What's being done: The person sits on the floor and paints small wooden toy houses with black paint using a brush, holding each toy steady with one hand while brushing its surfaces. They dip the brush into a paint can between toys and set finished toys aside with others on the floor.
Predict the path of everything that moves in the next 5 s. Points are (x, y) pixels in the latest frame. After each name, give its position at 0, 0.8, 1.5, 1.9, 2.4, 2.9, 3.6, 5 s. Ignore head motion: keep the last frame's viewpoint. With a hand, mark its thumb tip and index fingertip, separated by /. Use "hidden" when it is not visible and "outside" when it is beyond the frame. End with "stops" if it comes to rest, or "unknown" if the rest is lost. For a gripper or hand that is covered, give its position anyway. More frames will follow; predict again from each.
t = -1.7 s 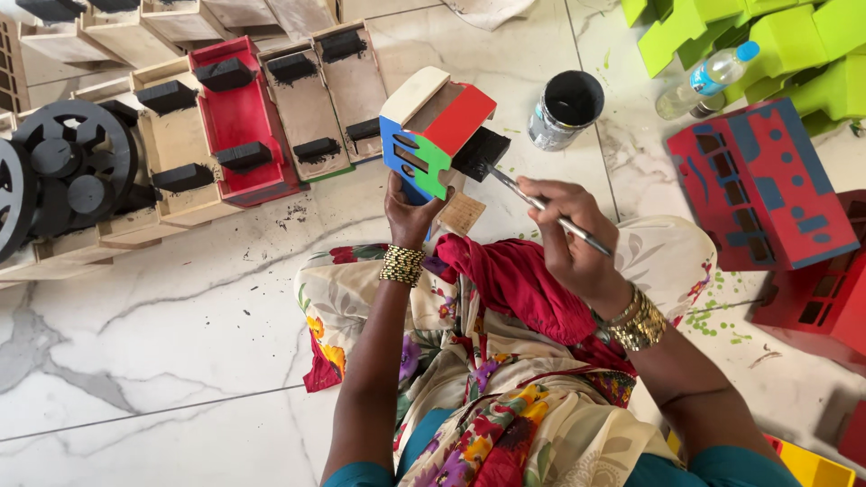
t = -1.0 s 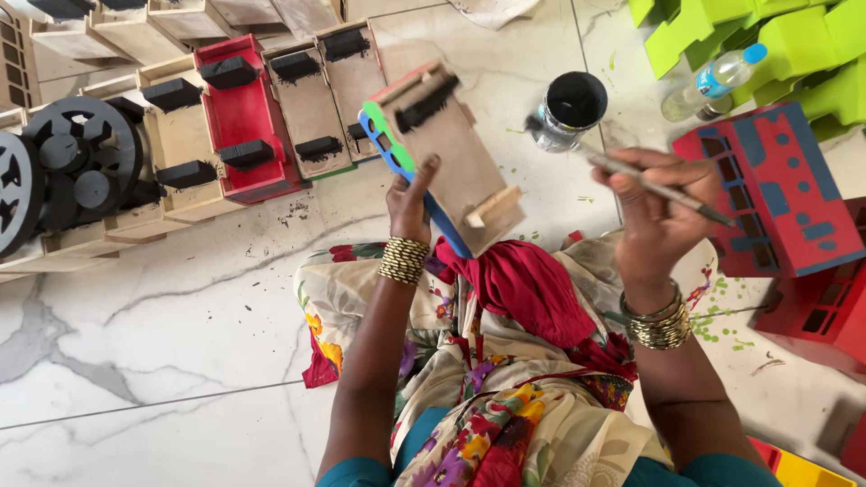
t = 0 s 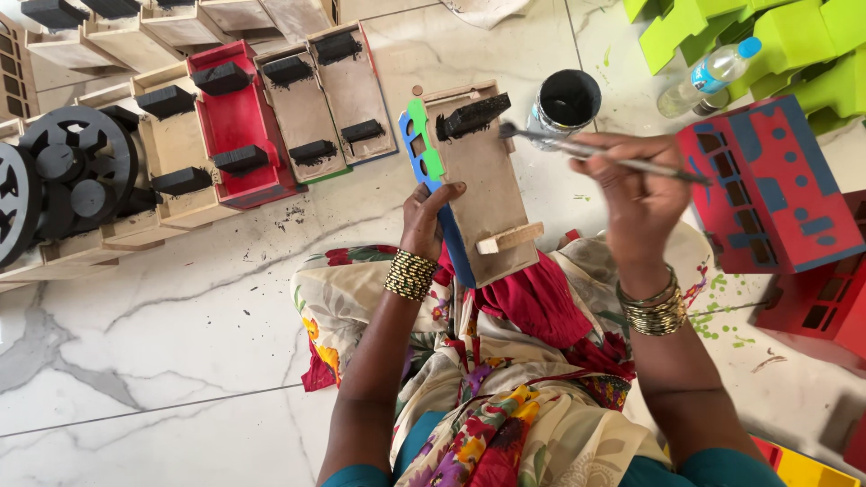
paintbrush: (605, 156) (593, 166) (579, 224) (560, 215) (577, 217) (553, 237) (590, 207) (532, 170)
blue and green wooden toy with red front: (470, 185) (462, 183) (445, 202) (450, 197) (451, 187) (455, 171) (458, 166) (489, 205)
left hand: (456, 188)/(453, 182) (437, 182)/(444, 176) (421, 208)/(421, 186) (424, 204)/(433, 202) (435, 198)/(432, 176) (451, 208)/(432, 172) (454, 198)/(429, 167) (463, 193)/(472, 196)
right hand: (593, 159)/(612, 154) (584, 165)/(606, 161) (559, 227)/(582, 218) (547, 221)/(570, 218) (564, 215)/(587, 212) (544, 240)/(556, 245) (581, 211)/(604, 205) (527, 172)/(536, 172)

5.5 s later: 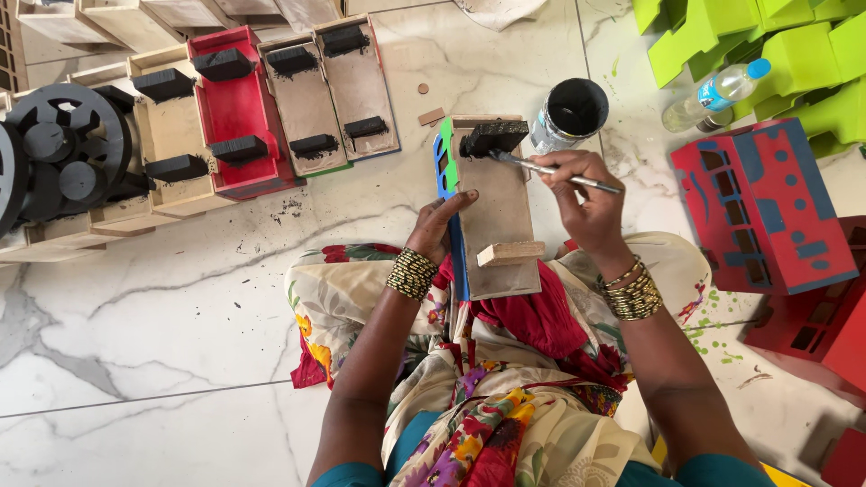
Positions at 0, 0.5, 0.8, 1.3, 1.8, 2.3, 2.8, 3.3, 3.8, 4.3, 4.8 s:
paintbrush: (552, 172) (532, 166) (572, 165) (556, 191) (647, 123) (624, 123) (633, 131) (639, 133) (636, 128) (641, 130) (633, 128)
blue and green wooden toy with red front: (490, 208) (494, 210) (486, 206) (484, 203) (472, 174) (444, 116) (433, 118) (421, 91) (409, 76) stops
left hand: (468, 195)/(474, 199) (472, 197)/(476, 199) (462, 195)/(468, 197) (461, 193)/(464, 191) (447, 165)/(457, 161) (440, 100)/(435, 103) (452, 176)/(411, 159) (418, 119)/(411, 109) (406, 118)/(395, 101) (362, 150)/(339, 180) (262, 181)/(261, 201)
right hand: (548, 173)/(552, 176) (527, 171)/(530, 171) (565, 169)/(570, 171) (548, 185)/(562, 183) (641, 122)/(664, 125) (620, 119)/(638, 122) (632, 130)/(653, 132) stops

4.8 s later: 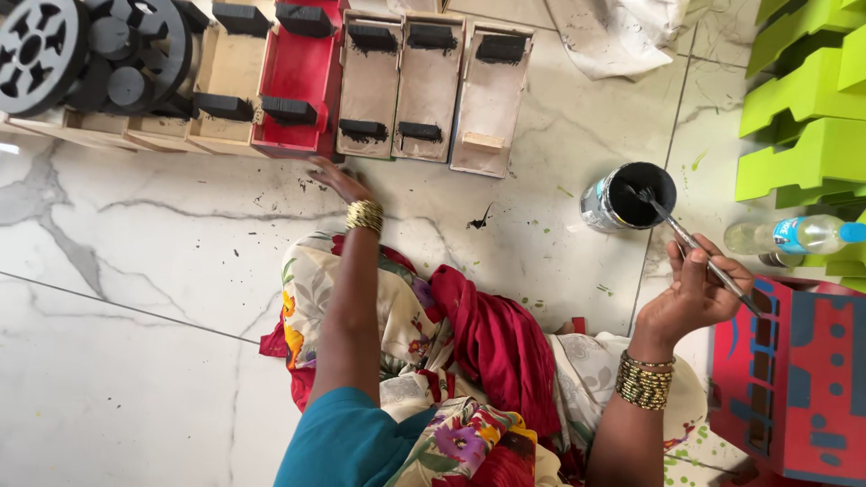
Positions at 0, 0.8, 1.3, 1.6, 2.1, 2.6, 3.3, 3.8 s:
paintbrush: (695, 248) (695, 246) (704, 253) (700, 251) (698, 247) (723, 320) outside outside
left hand: (304, 152)/(299, 166) (331, 126)/(356, 124) (409, 134)/(431, 143) (406, 127)/(427, 144) (437, 171)/(448, 178) (518, 229)/(521, 227) outside outside
right hand: (698, 249)/(720, 257) (695, 244)/(716, 253) (704, 250)/(724, 259) (699, 246)/(718, 257) (697, 246)/(716, 255) (734, 337)/(747, 342) outside outside

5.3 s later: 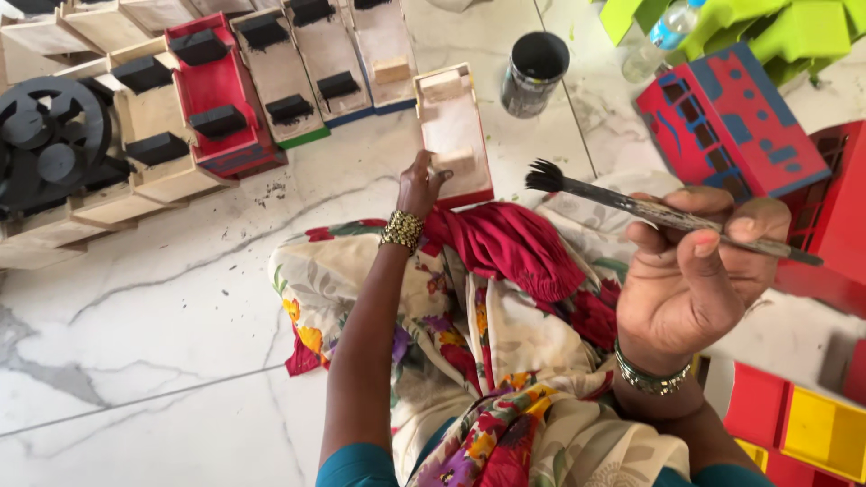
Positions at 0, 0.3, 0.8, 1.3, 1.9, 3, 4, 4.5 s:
paintbrush: (673, 216) (693, 205) (724, 196) (740, 204) (707, 199) (639, 54) (585, 61) (596, 67)
red and yellow wooden toy: (453, 135) (459, 132) (458, 134) (458, 134) (458, 134) (458, 134) (459, 154) (447, 77)
left hand: (453, 169)/(436, 153) (459, 175)/(449, 156) (489, 230)/(472, 240) (493, 285)/(503, 255) (573, 386)/(590, 352) (442, 126)/(424, 87) (476, 110)/(453, 108) (428, 56)/(395, 19)
right hand: (706, 232)/(726, 234) (723, 221)/(744, 221) (762, 215)/(778, 217) (782, 230)/(802, 216) (788, 222)/(798, 202) (646, 58)/(666, 58) (582, 58)/(594, 54) (594, 64)/(606, 59)

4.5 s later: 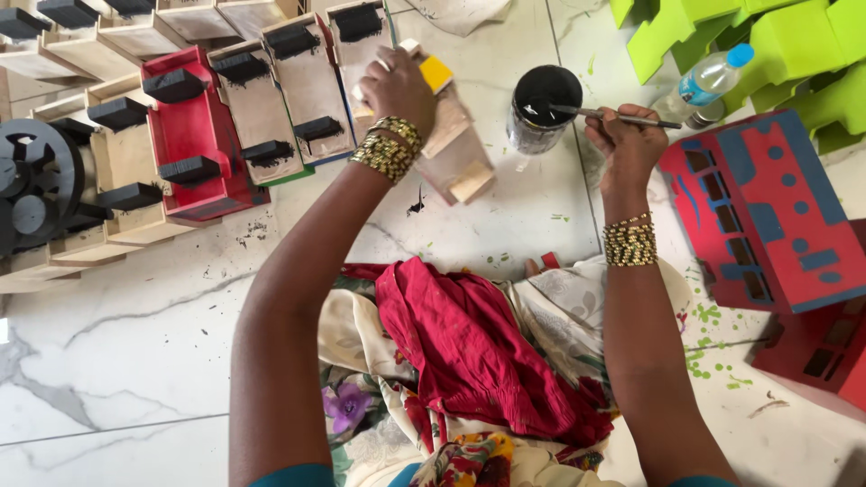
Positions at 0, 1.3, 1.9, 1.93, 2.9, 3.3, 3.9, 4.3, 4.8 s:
paintbrush: (612, 116) (612, 122) (487, 202) (485, 203) (470, 210) (466, 213) (463, 211) (444, 231) (464, 224)
red and yellow wooden toy: (436, 124) (382, 173) (392, 162) stops
left hand: (424, 88)/(387, 49) (417, 135)/(373, 85) (445, 128)/(410, 79) (445, 129)/(411, 80) (448, 139)/(416, 86) (456, 142)/(423, 90) stops
right hand: (609, 113)/(624, 108) (621, 114)/(633, 109) (486, 207)/(494, 202) (483, 209)/(491, 204) (472, 217)/(473, 217) (466, 219)/(468, 221) (461, 216)/(462, 217) (442, 235)/(443, 236) (465, 231)/(470, 231)

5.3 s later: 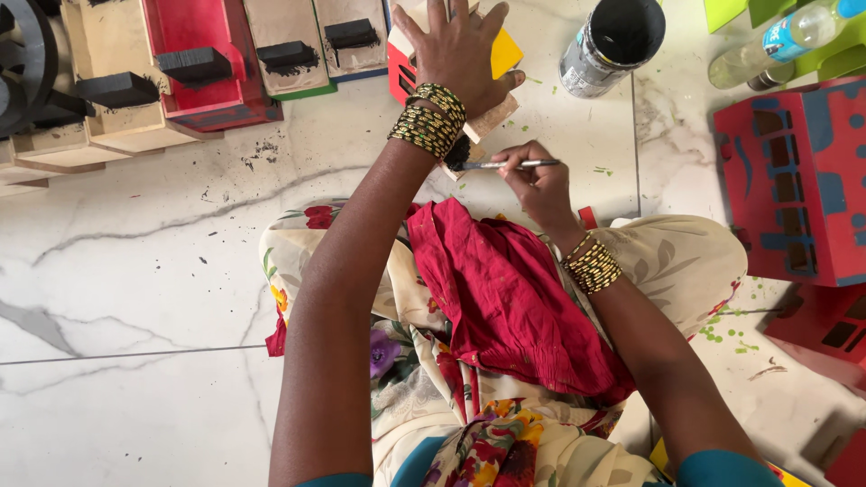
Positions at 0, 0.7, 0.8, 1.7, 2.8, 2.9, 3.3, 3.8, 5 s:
right hand: (507, 167)/(514, 168) (511, 155)/(516, 156) (518, 156)/(522, 157) (515, 165)/(522, 166) (486, 165)/(492, 167) (481, 169)/(486, 170) (488, 174)/(491, 173) (503, 171)/(507, 172) (517, 157)/(521, 160)

